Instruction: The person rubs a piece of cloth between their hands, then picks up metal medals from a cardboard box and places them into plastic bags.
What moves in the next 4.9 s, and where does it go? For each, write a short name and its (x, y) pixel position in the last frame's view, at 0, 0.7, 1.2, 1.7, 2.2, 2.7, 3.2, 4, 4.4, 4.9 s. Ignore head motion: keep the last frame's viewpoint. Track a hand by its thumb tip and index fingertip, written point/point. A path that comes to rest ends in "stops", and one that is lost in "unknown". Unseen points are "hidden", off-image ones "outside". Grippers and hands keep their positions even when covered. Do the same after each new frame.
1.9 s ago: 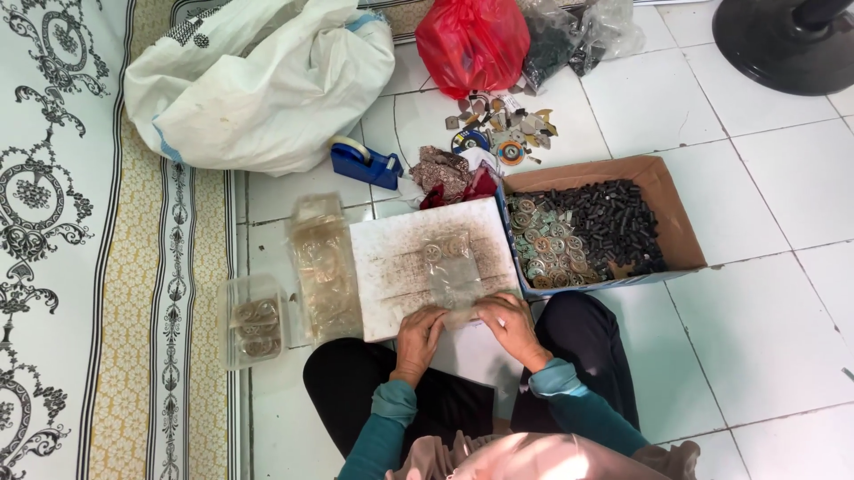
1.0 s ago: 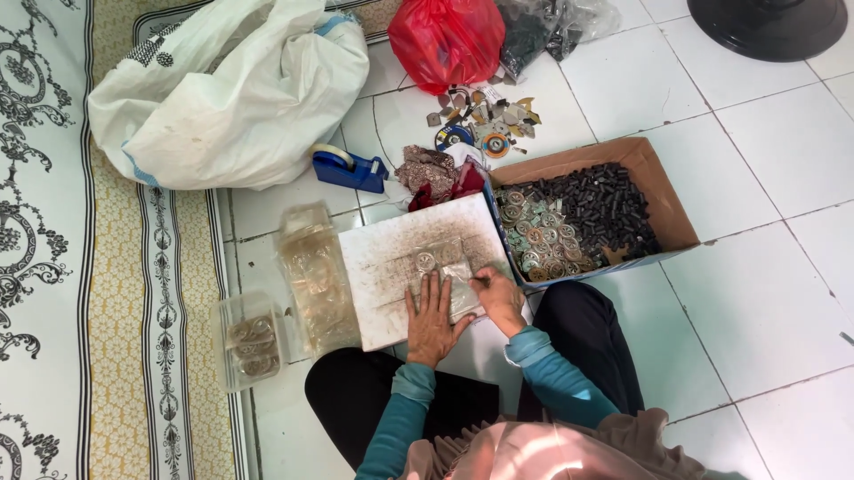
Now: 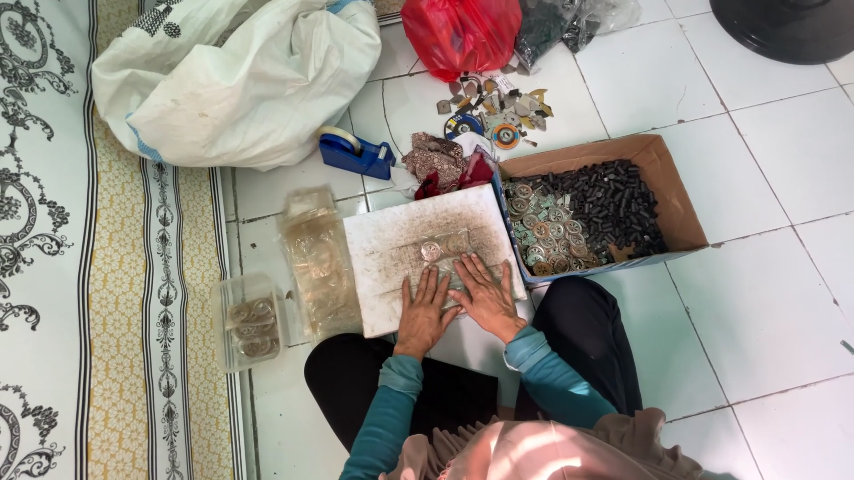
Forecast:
left hand: (461, 308)/(448, 275) (445, 293)/(437, 287) (438, 285)/(430, 283) (436, 278)/(430, 265) (455, 294)/(451, 271) (446, 281)/(449, 276) (436, 268)/(432, 268) (430, 254)/(426, 257) (430, 255)/(424, 260) (449, 274)/(440, 250)
right hand: (449, 291)/(455, 262) (461, 286)/(466, 283) (461, 277)/(475, 280) (459, 275)/(472, 274) (459, 271)/(471, 268) (460, 275)/(464, 263) (465, 257)/(471, 261) (458, 247)/(472, 253) (456, 242)/(473, 251) (450, 245)/(470, 253)

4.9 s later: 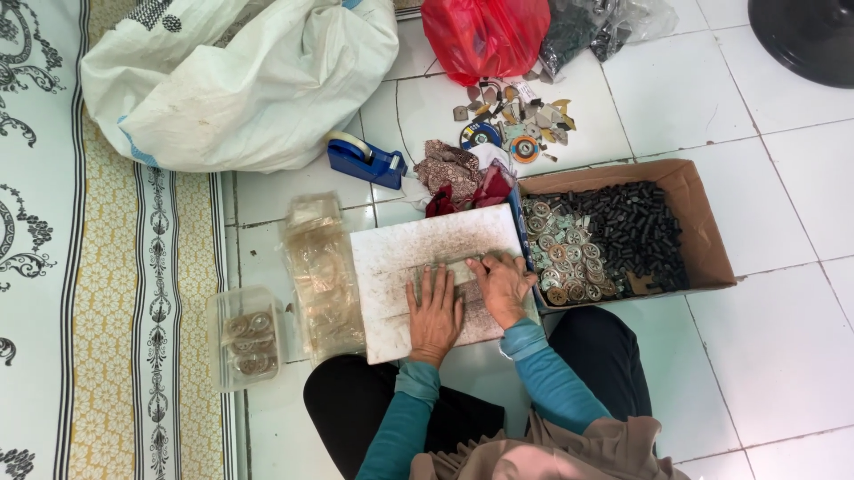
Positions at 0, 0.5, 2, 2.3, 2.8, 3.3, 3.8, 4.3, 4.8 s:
small clear plastic bag of medals: (458, 272) (463, 272) (441, 280) (448, 278) (454, 279) stops
blue tape dispenser: (366, 161) (366, 161) (379, 158) (382, 173) (382, 196) (381, 195) (386, 200) stops
left hand: (461, 295)/(453, 270) (461, 298)/(461, 270) (469, 312)/(458, 278) (465, 308)/(457, 276) stops
right hand: (462, 262)/(482, 271) (478, 251)/(491, 269) (399, 181)/(407, 152) (410, 195)/(410, 167) (418, 213)/(406, 184) (415, 211)/(405, 187) (417, 193)/(417, 192) (423, 187)/(427, 188) (433, 198)/(436, 201)

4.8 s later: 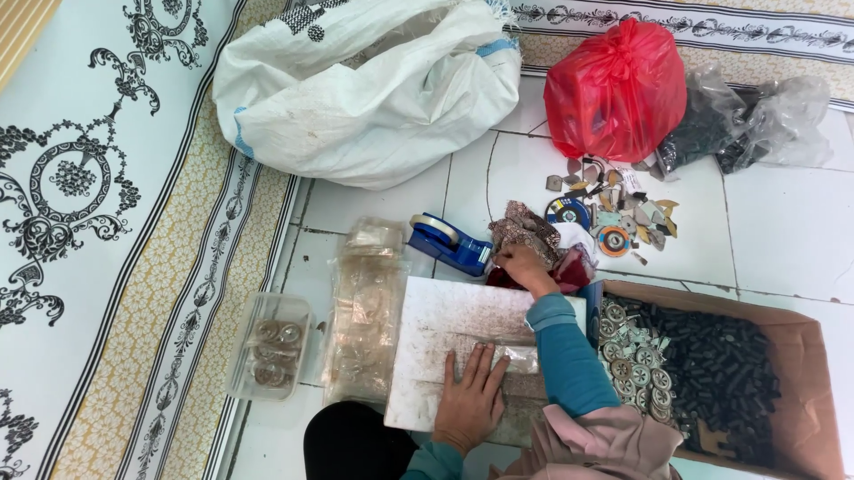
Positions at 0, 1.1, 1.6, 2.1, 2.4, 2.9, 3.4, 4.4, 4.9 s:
small clear plastic bag of medals: (507, 357) (506, 353) (504, 356) (505, 356) (504, 353) (503, 351) (502, 350) (497, 359) (494, 379)
left hand: (500, 391)/(504, 354) (502, 388)/(503, 352) (500, 387)/(501, 352) (501, 388)/(501, 352) (502, 388)/(501, 352) (501, 386)/(504, 352) (500, 386)/(503, 352) (495, 379)/(498, 355) (494, 382)/(489, 367)
right hand: (497, 260)/(499, 263) (522, 344)/(522, 331) (509, 361)/(510, 355) (512, 361)/(511, 354) (509, 354)/(510, 348) (508, 349)/(523, 333) (507, 335)/(525, 319) (500, 364)/(499, 344) (502, 402)/(497, 364)

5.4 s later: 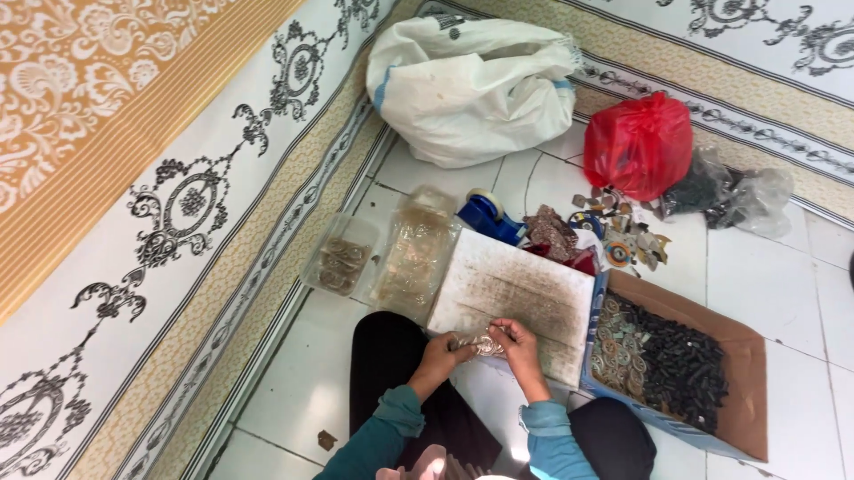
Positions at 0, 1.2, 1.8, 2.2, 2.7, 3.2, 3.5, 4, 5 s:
small clear plastic bag of medals: (478, 344) (362, 242) (341, 250) stops
red and pink cloth: (568, 259) (568, 259) (568, 259) (568, 259) (568, 259) (568, 259) (580, 261) (544, 299) (500, 369)
left hand: (474, 347)/(468, 346) (360, 249)/(343, 234) (450, 261)/(453, 247) (514, 293)/(518, 285) (508, 295)/(516, 290) (511, 296)/(520, 293) (512, 293)/(522, 289) (510, 294)/(519, 290) (524, 365)/(532, 378)
right hand: (489, 331)/(490, 323) (386, 262)/(382, 247) (474, 266)/(471, 255) (546, 258)/(546, 256) (559, 247)/(548, 257) (540, 243)/(535, 263) (538, 239)/(540, 272) (514, 338)/(512, 323) (509, 379)/(500, 391)

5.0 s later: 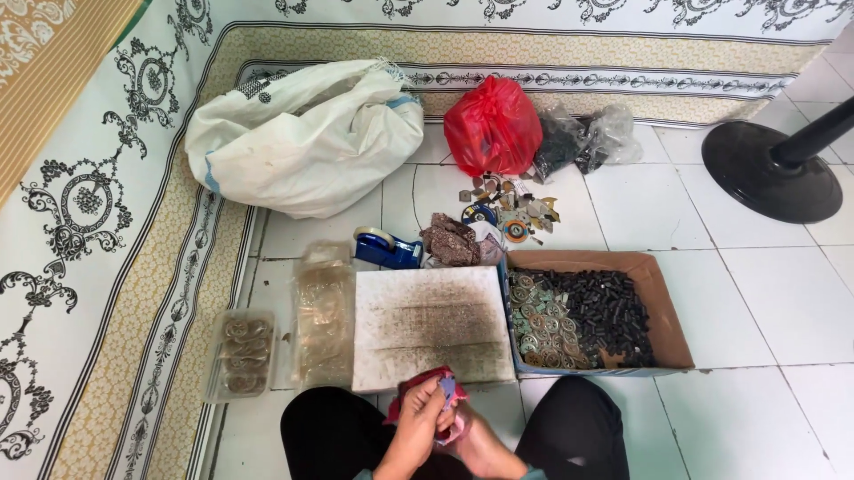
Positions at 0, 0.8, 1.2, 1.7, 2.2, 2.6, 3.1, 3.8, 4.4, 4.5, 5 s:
red and pink cloth: (434, 397) (402, 396) (415, 388) (418, 380) (417, 408) (406, 387) (414, 343) (395, 394) (344, 387) (357, 377) (410, 407)
left hand: (447, 388)/(459, 398) (400, 389)/(429, 366) (397, 395)/(432, 380) (416, 387)/(428, 380) (388, 377)/(425, 356) (387, 370)/(405, 347) (402, 363)/(407, 332) (360, 362)/(374, 348) (311, 369)/(320, 353) (321, 365)/(341, 344) (389, 378)/(399, 366)
right hand: (451, 400)/(446, 416) (411, 431)/(392, 391) (407, 428)/(398, 393) (412, 390)/(405, 364) (407, 387)/(398, 349) (398, 417)/(403, 365) (422, 408)/(421, 365) (398, 429)/(380, 415) (457, 402)/(413, 396) (461, 397)/(414, 392) (419, 412)/(404, 439)

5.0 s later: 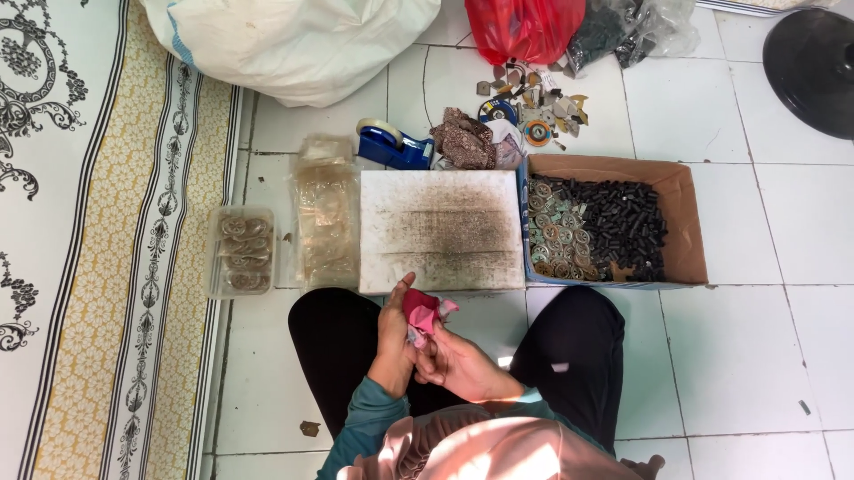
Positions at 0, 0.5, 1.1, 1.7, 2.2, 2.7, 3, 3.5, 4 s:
red and pink cloth: (424, 316) (458, 277) (483, 264) (505, 154) (502, 140) stops
left hand: (402, 287)/(412, 275) (442, 281)/(455, 267) (463, 292)/(491, 291) (449, 295)/(464, 290) (383, 255)/(359, 244) (393, 260)/(373, 238) (398, 261)/(380, 238) (517, 247)/(529, 233) (528, 263)/(526, 268)
right hand: (437, 322)/(421, 347) (439, 305)/(430, 271) (486, 243)/(480, 238) (518, 160)/(532, 136) (495, 277)/(502, 254) (500, 281)/(511, 259) (504, 284)/(511, 262) (569, 245)/(569, 235) (563, 245)/(573, 225)

